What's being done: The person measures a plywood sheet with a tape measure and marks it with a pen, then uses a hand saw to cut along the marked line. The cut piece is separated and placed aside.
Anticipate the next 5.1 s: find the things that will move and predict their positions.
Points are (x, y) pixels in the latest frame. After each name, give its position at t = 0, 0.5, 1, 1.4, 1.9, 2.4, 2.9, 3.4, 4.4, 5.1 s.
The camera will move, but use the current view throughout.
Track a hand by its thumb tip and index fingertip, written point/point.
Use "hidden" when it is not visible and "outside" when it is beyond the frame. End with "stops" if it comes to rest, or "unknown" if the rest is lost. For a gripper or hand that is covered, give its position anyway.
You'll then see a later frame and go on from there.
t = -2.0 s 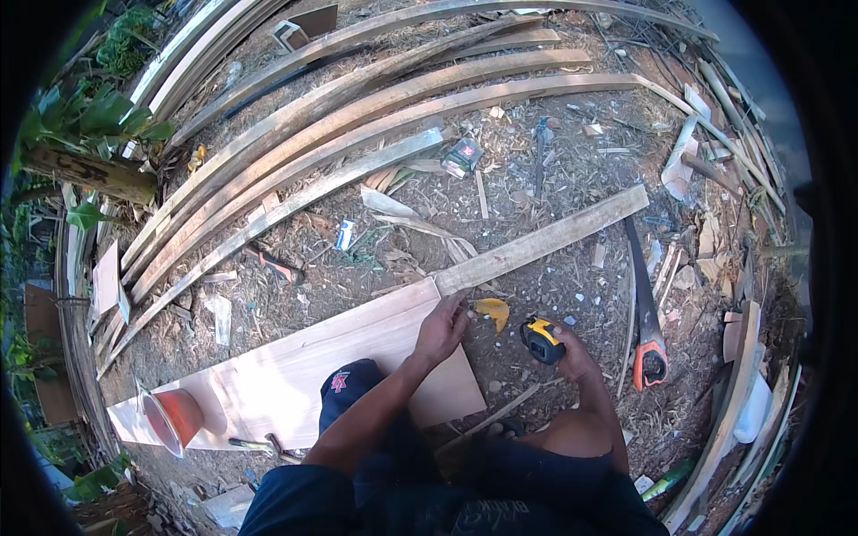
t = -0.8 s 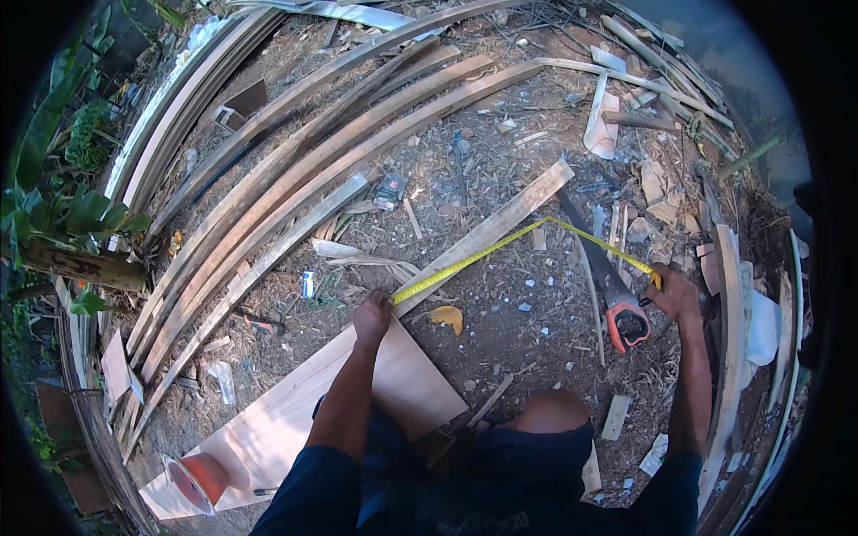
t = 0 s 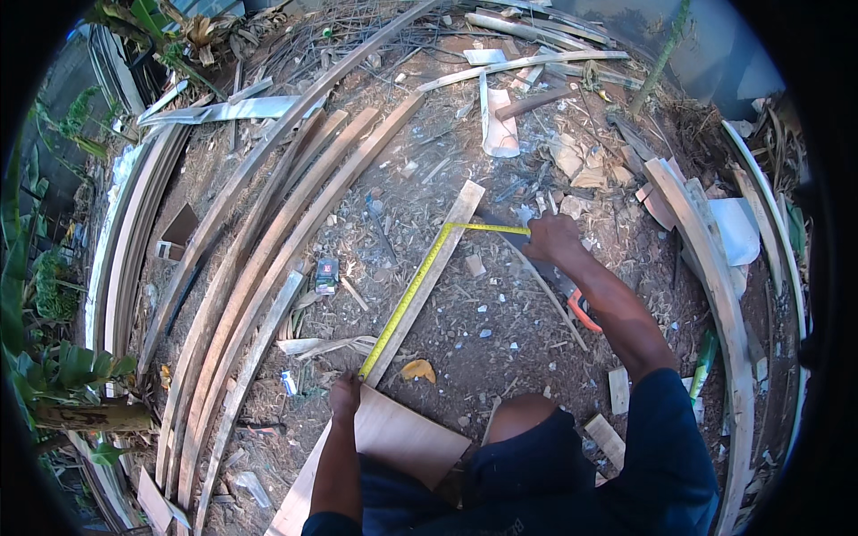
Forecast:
yellow and black tape measure: (532, 234) (530, 233) (531, 232) (568, 263) (417, 320) (403, 412) (474, 425) outside outside outside
left hand: (361, 378)/(355, 378) (359, 377)/(354, 380) (359, 378)/(355, 377) (349, 379)/(346, 375) (383, 519)/(348, 516) outside outside outside outside outside
right hand: (531, 249)/(538, 234) (530, 244)/(538, 233) (534, 249)/(539, 236) (576, 267)/(559, 236) (429, 342)/(394, 306) (406, 435)/(381, 407) (445, 403)/(448, 414) outside (157, 438)/(166, 438) (116, 516)/(119, 511)

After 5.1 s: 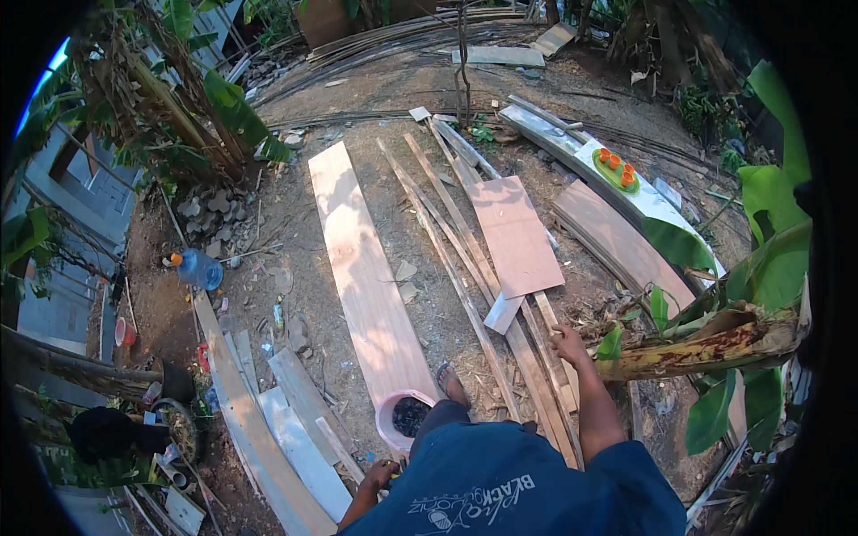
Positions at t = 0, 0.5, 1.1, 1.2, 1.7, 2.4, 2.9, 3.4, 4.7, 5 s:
yellow and black tape measure: (395, 468) (330, 376) hidden hidden hidden (232, 290) (241, 260) (251, 232) (283, 217) (290, 232)
short rectangular plywood sheet: (516, 236) (516, 236) (516, 236) (516, 236) (511, 233) (431, 238) (377, 283) (339, 272) (393, 313) (393, 313)
left hand: (397, 460)/(399, 461) (334, 366)/(335, 366) (301, 354)/(297, 358) (302, 337)/(296, 342) (309, 306)/(303, 312) (238, 288)/(239, 291) (231, 282)/(233, 285) (255, 233)/(257, 235) (289, 221)/(290, 223) (286, 228)/(290, 230)
right hand: (551, 337)/(551, 331) (520, 353)/(519, 356) (500, 303)/(500, 310) (503, 306)/(502, 313) (509, 285)/(505, 292) (423, 263)/(434, 274) (355, 311)/(364, 322) (286, 248)/(308, 254) (253, 291)/(255, 299) (263, 312)/(269, 318)

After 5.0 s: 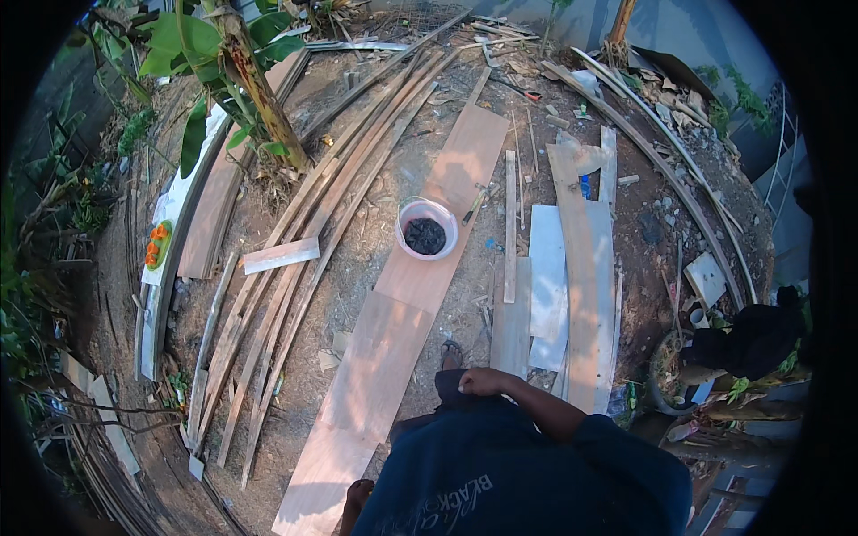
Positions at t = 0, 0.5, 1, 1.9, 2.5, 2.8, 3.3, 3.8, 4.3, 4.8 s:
yellow and black tape measure: (369, 469) (372, 395) (379, 374) (421, 500) (434, 494) (391, 421) (365, 380) (369, 316) (367, 309) (373, 294)
white pen with red tip: hidden hidden hidden (466, 401) (448, 416) (387, 393) (359, 381) (368, 311) (372, 297) (385, 273)
left hand: (374, 483)/(373, 480) (381, 382)/(376, 379) (387, 368)/(383, 366) (427, 485)/(432, 484) (428, 477)/(434, 474) (374, 420)/(379, 413) (359, 382)/(364, 378) (320, 423)/(323, 423) stops
right hand: (460, 392)/(461, 387) (587, 263)/(578, 255) (738, 242)/(742, 218) (478, 416)/(479, 413) (458, 421)/(472, 414) (396, 403)/(387, 396) (371, 386)/(365, 379) (380, 314)/(364, 305) (383, 297)/(367, 287) (391, 272)/(386, 266)

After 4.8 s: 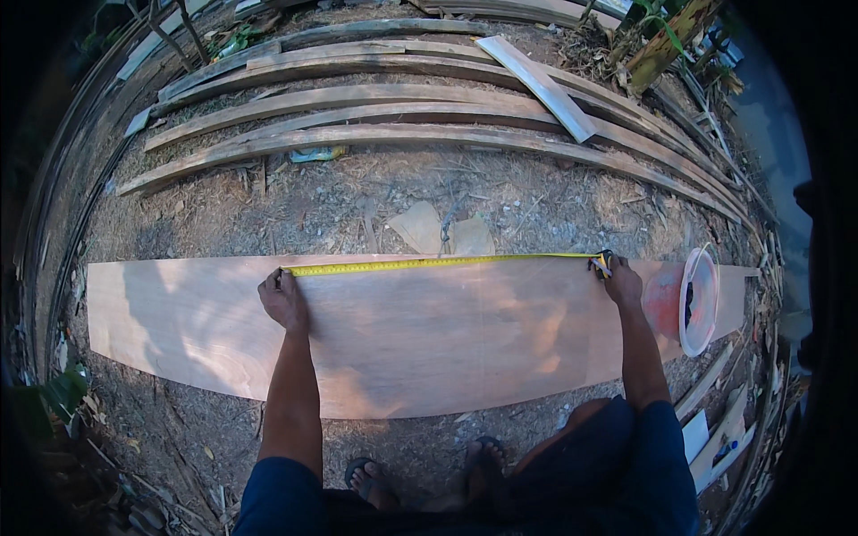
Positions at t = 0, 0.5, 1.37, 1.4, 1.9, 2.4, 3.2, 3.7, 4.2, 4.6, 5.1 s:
yellow and black tape measure: (606, 263) (604, 256) (601, 266) (601, 266) (601, 263) (601, 263) (605, 258) (602, 255) (590, 318) (580, 379) (588, 367)
white pen with red tip: (603, 264) (594, 251) (509, 276) (509, 277) (507, 274) (508, 273) (583, 262) (585, 267) (591, 328) (577, 394) (581, 378)
left hand: (286, 272)/(280, 271) (289, 271)/(279, 271) (286, 275)/(275, 277) (286, 274)/(275, 276) (285, 272)/(274, 274) (285, 273)/(275, 275) (286, 273)/(275, 274) (285, 271)/(273, 270) (283, 336)/(273, 332) (296, 399)/(288, 395) (297, 365)/(293, 371)
right hand: (611, 274)/(615, 261) (588, 263)/(591, 271) (483, 272)/(488, 268) (483, 271)/(488, 268) (483, 270)/(486, 267) (483, 271)/(486, 268) (572, 247)/(579, 233) (582, 266)/(593, 240) (593, 322)/(592, 301) (580, 383)/(581, 366) (586, 371)/(588, 355)

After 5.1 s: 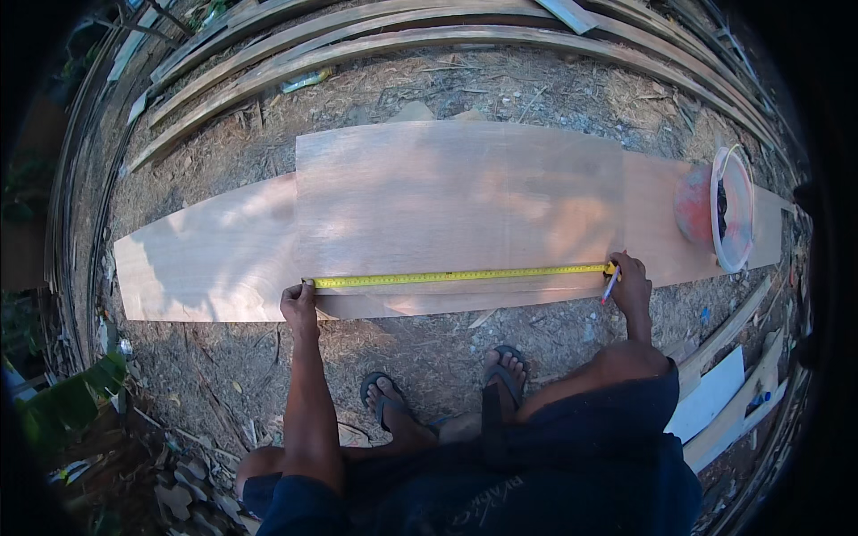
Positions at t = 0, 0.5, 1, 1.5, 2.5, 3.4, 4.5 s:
yellow and black tape measure: (613, 269) (627, 281) (636, 280) (637, 290) (636, 291) (637, 291) (591, 303)
white pen with red tip: (609, 285) (622, 291) (626, 297) (612, 293) (543, 301) (542, 298) (588, 317)
left hand: (310, 282)/(308, 290) (321, 271)/(317, 274) (319, 272)/(315, 276) (316, 273)/(312, 277) (314, 275)/(310, 279) (315, 275)/(311, 278) (312, 252)/(309, 252)
right hand: (614, 277)/(615, 259) (626, 284)/(630, 269) (635, 287)/(641, 272) (598, 276)/(597, 263) (519, 292)/(521, 285) (519, 290)/(521, 286) (598, 315)/(601, 300)

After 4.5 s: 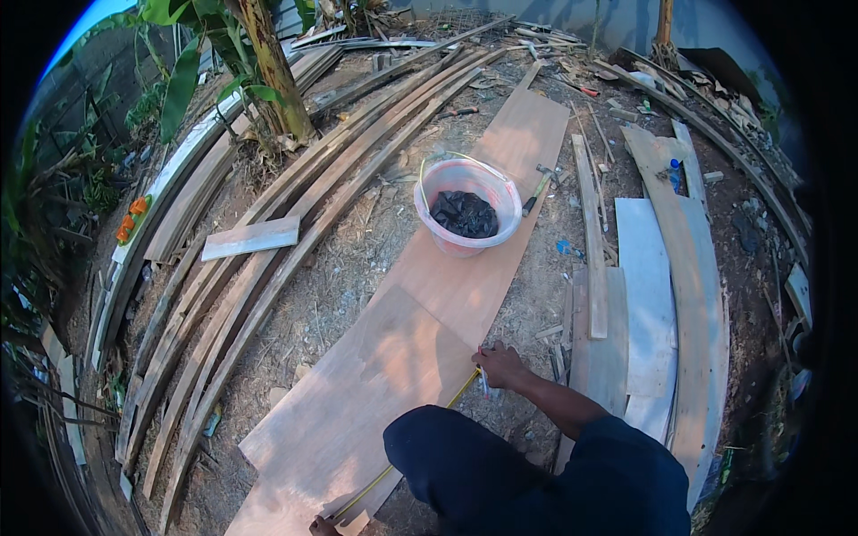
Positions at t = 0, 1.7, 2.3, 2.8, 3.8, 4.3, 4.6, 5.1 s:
yellow and black tape measure: (483, 367) (537, 388) (537, 388) (537, 388) hidden hidden hidden hidden
white pen with red tip: (484, 381) hidden hidden hidden hidden (551, 64) (568, 57) (590, 49)
left hand: (318, 511)/(318, 512) outside (246, 466)/(254, 472) (212, 251)/(212, 264) (340, 66)/(338, 75) (418, 52)/(419, 58) (447, 26)/(446, 33) (484, 11)/(482, 17)
right hand: (487, 373)/(479, 363) (604, 393)/(603, 386) (638, 315)/(642, 327) (591, 258)/(585, 272) (533, 112)/(533, 119) (548, 62)/(553, 66) (570, 60)/(568, 73) (587, 45)/(588, 51)

